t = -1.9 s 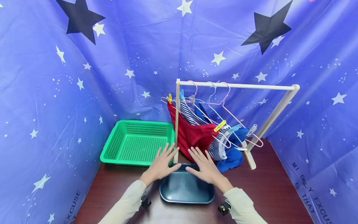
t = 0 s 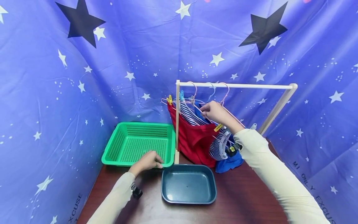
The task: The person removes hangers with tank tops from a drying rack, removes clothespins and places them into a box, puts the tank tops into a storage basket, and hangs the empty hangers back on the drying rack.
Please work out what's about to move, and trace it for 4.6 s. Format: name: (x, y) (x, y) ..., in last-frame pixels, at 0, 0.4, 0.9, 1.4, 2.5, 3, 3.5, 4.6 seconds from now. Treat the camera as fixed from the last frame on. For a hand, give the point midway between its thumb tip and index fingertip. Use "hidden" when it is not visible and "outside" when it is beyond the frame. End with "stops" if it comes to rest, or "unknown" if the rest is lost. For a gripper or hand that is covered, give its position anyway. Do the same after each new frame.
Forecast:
pink wire hanger: (194, 107) (194, 107) (194, 107) (194, 107) (194, 107) (201, 103) (212, 105) (220, 112)
red tank top: (195, 139) (195, 139) (195, 139) (195, 139) (195, 139) (197, 138) (202, 137) (204, 142)
yellow clothespin: (169, 100) (169, 100) (169, 100) (169, 100) (169, 100) (174, 96) (181, 94) (187, 102)
right hand: (206, 112) (205, 116) (206, 116) (206, 116) (208, 115) (215, 110) (227, 113) (235, 124)

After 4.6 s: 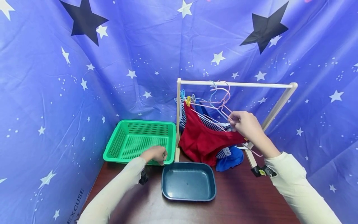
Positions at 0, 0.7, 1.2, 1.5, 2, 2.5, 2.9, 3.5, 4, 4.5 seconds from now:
pink wire hanger: (220, 111) (236, 120) (225, 128) (219, 131) (217, 131) (215, 130) (214, 130) (211, 129) (208, 128) (206, 128)
red tank top: (204, 139) (208, 144) (206, 153) (204, 156) (203, 156) (203, 156) (203, 156) (202, 156) stops
yellow clothespin: (188, 101) (196, 109) (185, 124) (182, 128) (180, 128) (179, 129) (178, 128) (176, 129) (173, 131) (170, 133)
left hand: (167, 163) (167, 163) (167, 164) (168, 164) (170, 161) (169, 132) (180, 128) (183, 127) (179, 127) (176, 127)
right hand: (235, 122) (252, 128) (241, 135) (236, 136) (234, 136) (232, 136) (231, 135) (228, 134) (226, 134) (225, 134)

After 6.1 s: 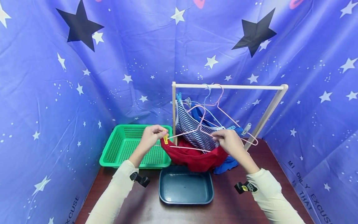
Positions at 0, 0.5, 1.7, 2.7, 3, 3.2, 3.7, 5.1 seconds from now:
pink wire hanger: (199, 133) (199, 134) (194, 139) (194, 138) (194, 138) (194, 139) (192, 140) (190, 138)
yellow clothespin: (166, 139) (166, 140) (165, 139) (169, 142) (176, 152) (180, 157) (185, 168) hidden
left hand: (171, 133) (173, 133) (170, 132) (175, 139) (183, 150) (188, 157) (193, 172) (194, 191)
right hand: (218, 137) (218, 137) (214, 143) (212, 143) (212, 143) (212, 143) (211, 145) (209, 143)

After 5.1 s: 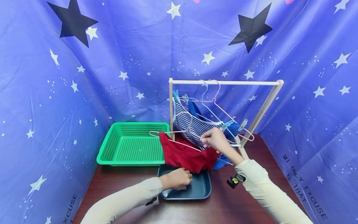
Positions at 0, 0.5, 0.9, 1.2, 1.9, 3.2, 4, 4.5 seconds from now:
pink wire hanger: (188, 134) (186, 135) (183, 137) (183, 134) (187, 140) (181, 146) stops
red tank top: (187, 157) (186, 156) (186, 156) (184, 156) (184, 159) (173, 151) stops
yellow clothespin: (218, 152) (216, 151) (215, 152) (214, 152) (214, 159) (208, 161) (206, 165) (205, 163)
left hand: (192, 187) (189, 189) (189, 191) (189, 191) (191, 190) (217, 162) (216, 165) (214, 162)
right hand: (206, 140) (205, 140) (203, 140) (200, 142) (200, 150) (195, 151) stops

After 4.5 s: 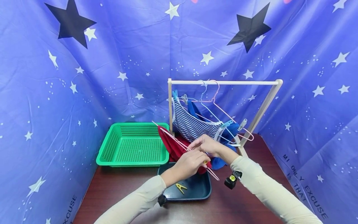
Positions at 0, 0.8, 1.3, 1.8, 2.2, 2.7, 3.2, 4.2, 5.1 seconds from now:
pink wire hanger: (180, 144) (176, 146) (176, 145) (179, 142) (182, 139) (185, 136) stops
red tank top: (174, 149) (173, 151) (175, 151) (175, 151) (177, 150) (184, 151) (187, 154) stops
yellow clothespin: (205, 164) hidden hidden hidden (197, 164) (193, 170) (192, 177) (188, 179) (186, 185)
left hand: (214, 162) (211, 162) (209, 162) (209, 162) (203, 162) (200, 172) (197, 179) (193, 180) (187, 182)
right hand: (197, 151) (197, 152) (196, 153) (199, 151) (199, 148) (203, 143) (205, 139) stops

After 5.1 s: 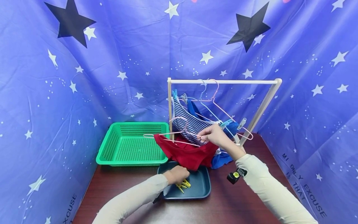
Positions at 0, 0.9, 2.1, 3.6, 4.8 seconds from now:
left hand: (187, 181) (186, 182) (186, 149) (162, 135) (149, 134)

